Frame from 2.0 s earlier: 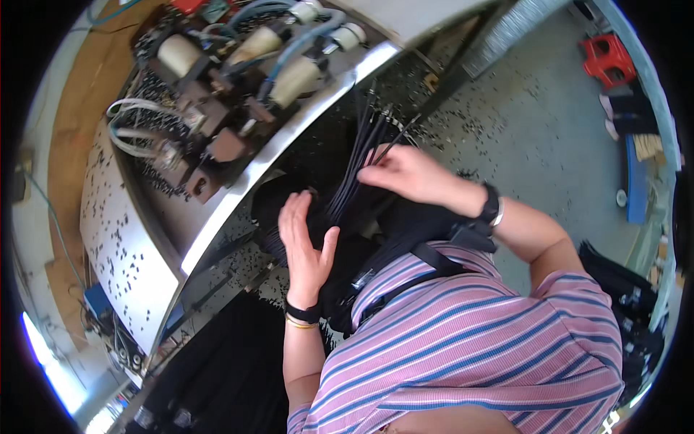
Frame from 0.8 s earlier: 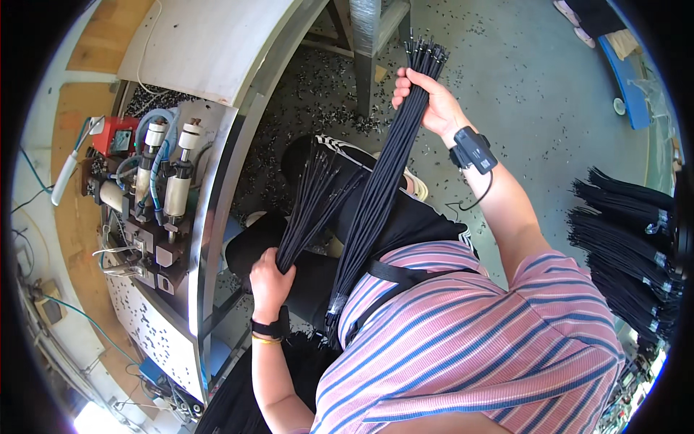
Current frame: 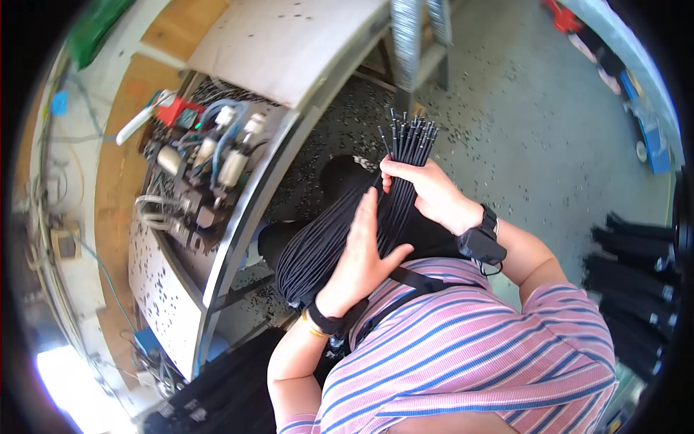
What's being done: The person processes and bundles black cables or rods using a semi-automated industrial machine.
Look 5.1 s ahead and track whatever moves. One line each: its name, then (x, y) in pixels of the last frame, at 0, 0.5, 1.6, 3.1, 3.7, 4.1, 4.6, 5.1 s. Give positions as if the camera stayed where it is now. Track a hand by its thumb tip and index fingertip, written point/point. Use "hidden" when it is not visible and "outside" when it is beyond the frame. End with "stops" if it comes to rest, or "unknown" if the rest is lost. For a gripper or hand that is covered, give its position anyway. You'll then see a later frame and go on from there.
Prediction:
bundle of black cords: (388, 217) (249, 251) (237, 260) (242, 271) (236, 270) (234, 268) (246, 261) (242, 262)
left hand: (405, 247)/(374, 190) (273, 250)/(278, 239) (270, 255)/(272, 251) (269, 262)/(272, 257) (253, 259)/(254, 254) (251, 256)/(251, 250) (268, 251)/(267, 247) (264, 254)/(262, 246)
right hand: (387, 165)/(384, 165) (222, 273)/(213, 241) (232, 253)/(233, 244) (244, 254)/(250, 259) (235, 241)/(239, 243) (230, 241)/(236, 243) (244, 241)/(249, 242) (238, 239)/(245, 242)

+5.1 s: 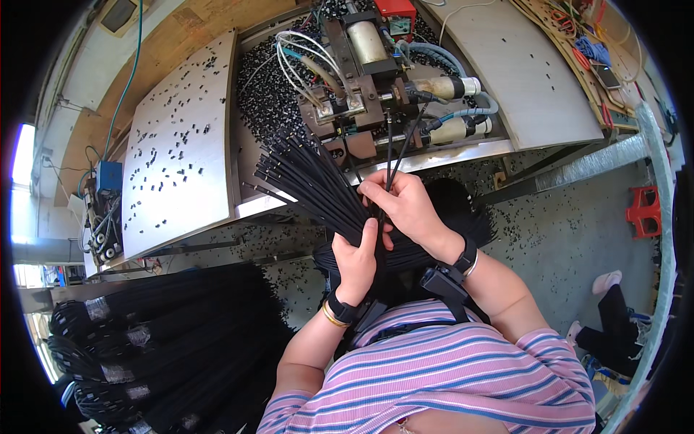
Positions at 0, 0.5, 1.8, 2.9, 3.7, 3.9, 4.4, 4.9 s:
left hand: (373, 221)/(374, 211) (369, 216)/(373, 208) (371, 219)/(377, 218) (371, 225)/(374, 216) (359, 214)/(360, 206) (360, 213)/(362, 206) (374, 223)/(374, 217) (369, 220)/(371, 216)

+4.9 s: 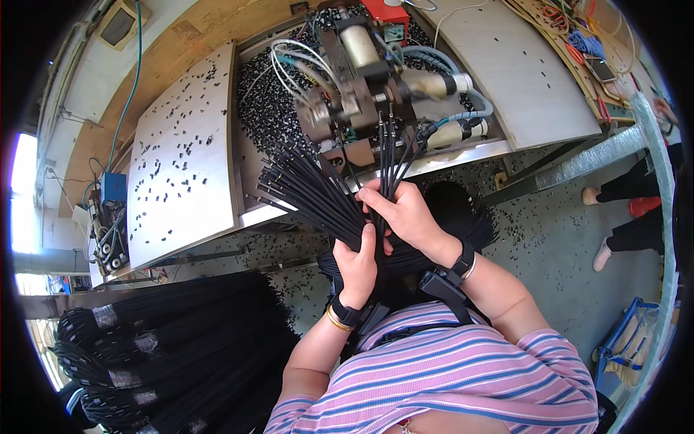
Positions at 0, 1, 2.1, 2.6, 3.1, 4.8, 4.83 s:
left hand: (370, 225)/(372, 221) (362, 213)/(362, 209) (371, 221)/(371, 215) (374, 229)/(374, 221) (367, 224)/(369, 219) (372, 228)/(370, 222) (371, 228)/(369, 222)
right hand: (365, 194)/(361, 203) (359, 175)/(355, 184) (362, 188)/(360, 194) (371, 195)/(370, 204) (363, 189)/(361, 196) stops

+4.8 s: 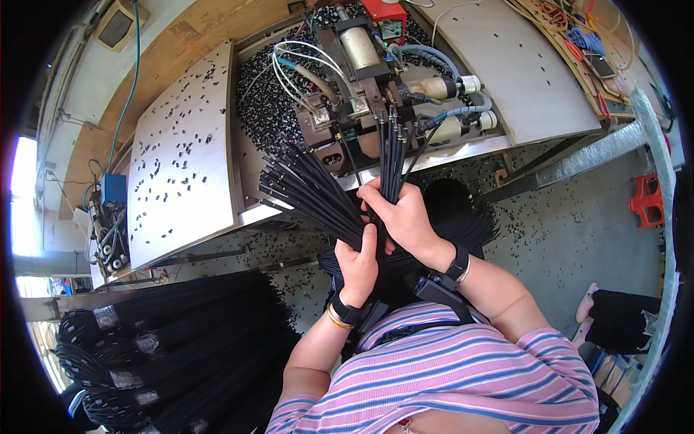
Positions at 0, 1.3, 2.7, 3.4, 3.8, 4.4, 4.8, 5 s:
left hand: (371, 226)/(369, 219) (359, 220)/(360, 208) (357, 220)/(358, 211) (364, 224)/(362, 213) (362, 221)/(362, 212) (364, 227)/(363, 218) (355, 216)/(357, 212) (359, 216)/(362, 211)

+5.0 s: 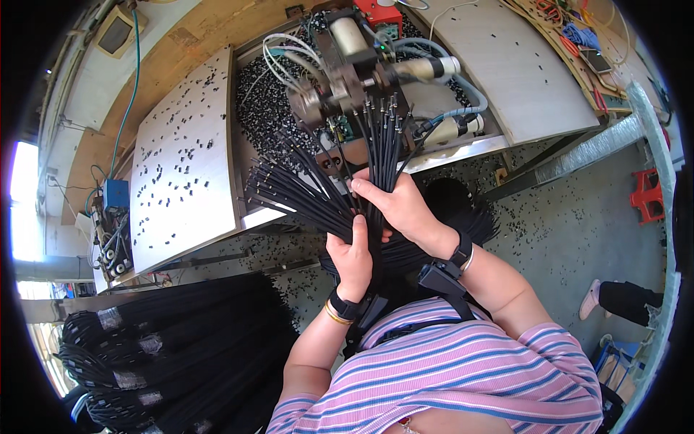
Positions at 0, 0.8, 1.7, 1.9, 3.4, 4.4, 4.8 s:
bundle of black cords: (351, 213) (358, 222) (355, 220) (354, 217) (353, 214) (356, 213) (363, 221)
left hand: (359, 217)/(362, 212) (367, 231)/(366, 221) (364, 227)/(359, 214) (360, 223)/(354, 210) (359, 218)/(357, 212) (362, 219)/(358, 208) (372, 228)/(369, 221)

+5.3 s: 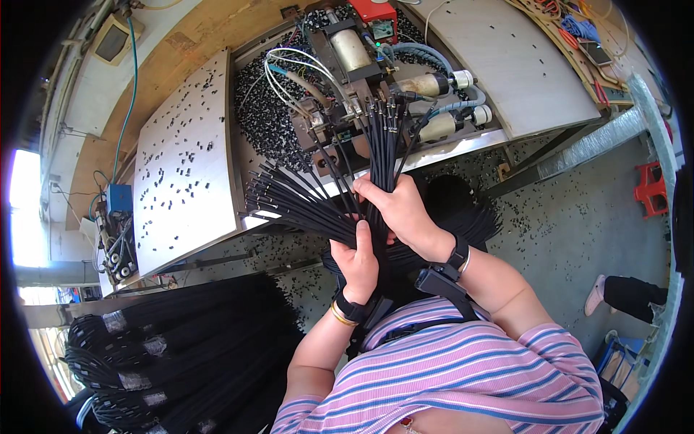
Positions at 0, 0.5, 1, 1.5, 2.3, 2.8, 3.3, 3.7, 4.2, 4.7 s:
left hand: (361, 224)/(355, 217) (370, 227)/(366, 221) (353, 218)/(351, 213) (368, 220)/(365, 214) (372, 221)/(368, 213) (368, 214)/(361, 201) (368, 212)/(367, 202) (373, 220)/(371, 209) (363, 212)/(361, 203) (366, 219)/(365, 210)

